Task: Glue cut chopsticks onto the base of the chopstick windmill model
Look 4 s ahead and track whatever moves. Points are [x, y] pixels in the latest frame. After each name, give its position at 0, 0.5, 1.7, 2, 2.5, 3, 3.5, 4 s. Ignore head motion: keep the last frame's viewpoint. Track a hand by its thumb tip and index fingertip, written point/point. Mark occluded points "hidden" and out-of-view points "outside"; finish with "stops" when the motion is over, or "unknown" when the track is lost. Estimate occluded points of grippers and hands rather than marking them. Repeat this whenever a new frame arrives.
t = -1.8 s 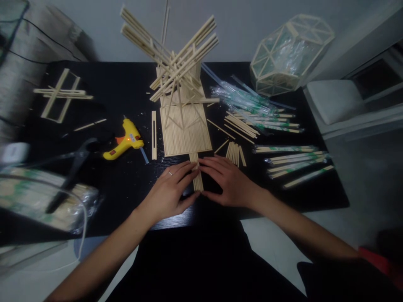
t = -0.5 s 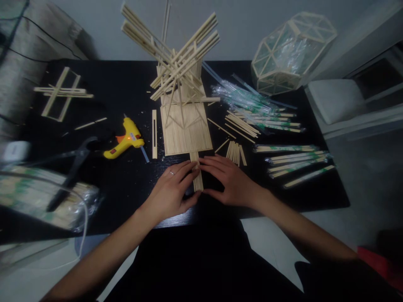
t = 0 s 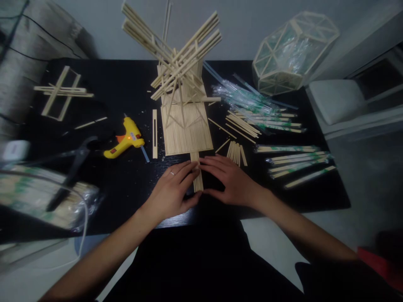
yellow hot glue gun: [128, 138] [128, 138] [128, 138] [128, 138] [129, 135] [121, 140] [162, 163] [170, 161]
left hand: [200, 190]/[202, 171] [200, 191]/[203, 172] [101, 150]/[79, 142] [101, 154]/[83, 143] [130, 146]/[121, 136] [129, 149]/[121, 147] [166, 169]/[164, 169] [171, 168]/[169, 168]
right hand: [203, 190]/[196, 167] [202, 192]/[195, 166] [203, 191]/[196, 171] [203, 190]/[197, 171] [203, 190]/[197, 175] stops

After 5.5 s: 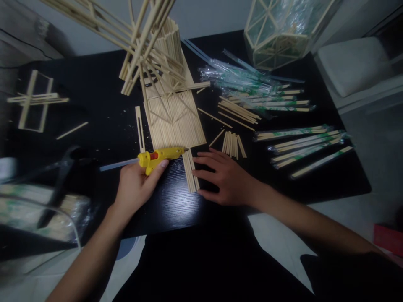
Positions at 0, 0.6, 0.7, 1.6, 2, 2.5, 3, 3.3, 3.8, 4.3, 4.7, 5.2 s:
yellow hot glue gun: [157, 158] [159, 159] [159, 159] [160, 164] [160, 166] [160, 162] [160, 164] [162, 163] [162, 162] [160, 158] [129, 169] [103, 143]
left hand: [165, 163]/[153, 179] [165, 165]/[157, 176] [165, 164]/[158, 175] [166, 170]/[163, 171] [166, 171]/[164, 174] [166, 168]/[158, 178] [168, 170]/[163, 173] [168, 169]/[164, 172] [169, 168]/[165, 169] [168, 164]/[163, 167] [136, 173]/[134, 172] [103, 155]/[97, 138]

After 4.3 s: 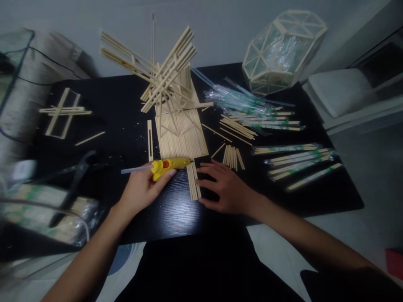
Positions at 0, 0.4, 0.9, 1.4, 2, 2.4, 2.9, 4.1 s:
yellow hot glue gun: [167, 166] [139, 175] [118, 150] [121, 153] stops
left hand: [174, 172]/[169, 175] [146, 179]/[142, 178] [117, 162]/[113, 146] [152, 172]/[158, 164] [191, 176]/[193, 165] [189, 175]/[193, 167] [191, 177]/[194, 167] [199, 191]/[195, 167]

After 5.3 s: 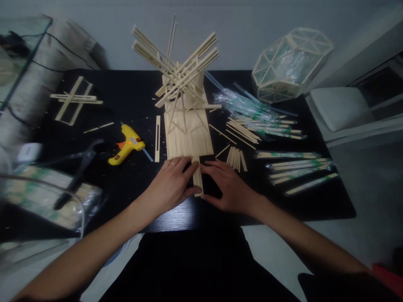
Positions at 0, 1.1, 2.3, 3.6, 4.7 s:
white earbud case: [29, 152] [29, 152] outside hidden [174, 205]
left hand: [201, 188]/[199, 164] [200, 187]/[200, 164] [15, 155]/[19, 157] unknown
right hand: [201, 195]/[197, 171] [201, 196]/[197, 171] [205, 172]/[201, 161] [164, 230]/[163, 209] [182, 208]/[179, 204]

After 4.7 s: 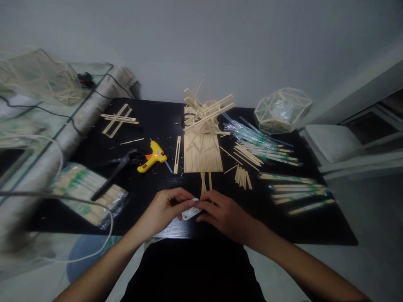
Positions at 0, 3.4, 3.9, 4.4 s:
white earbud case: [191, 210] [212, 199] stops
right hand: [198, 213]/[195, 210] [210, 210]/[212, 191] [212, 209]/[215, 190] [211, 211]/[212, 192]

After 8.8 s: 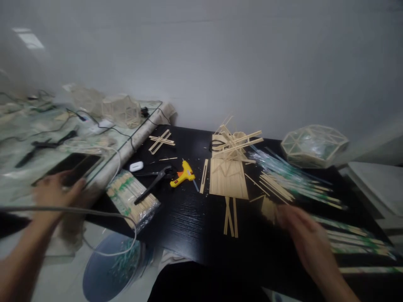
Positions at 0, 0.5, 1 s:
right hand: [286, 208]/[281, 208] [275, 213]/[273, 217] [271, 214]/[273, 216]

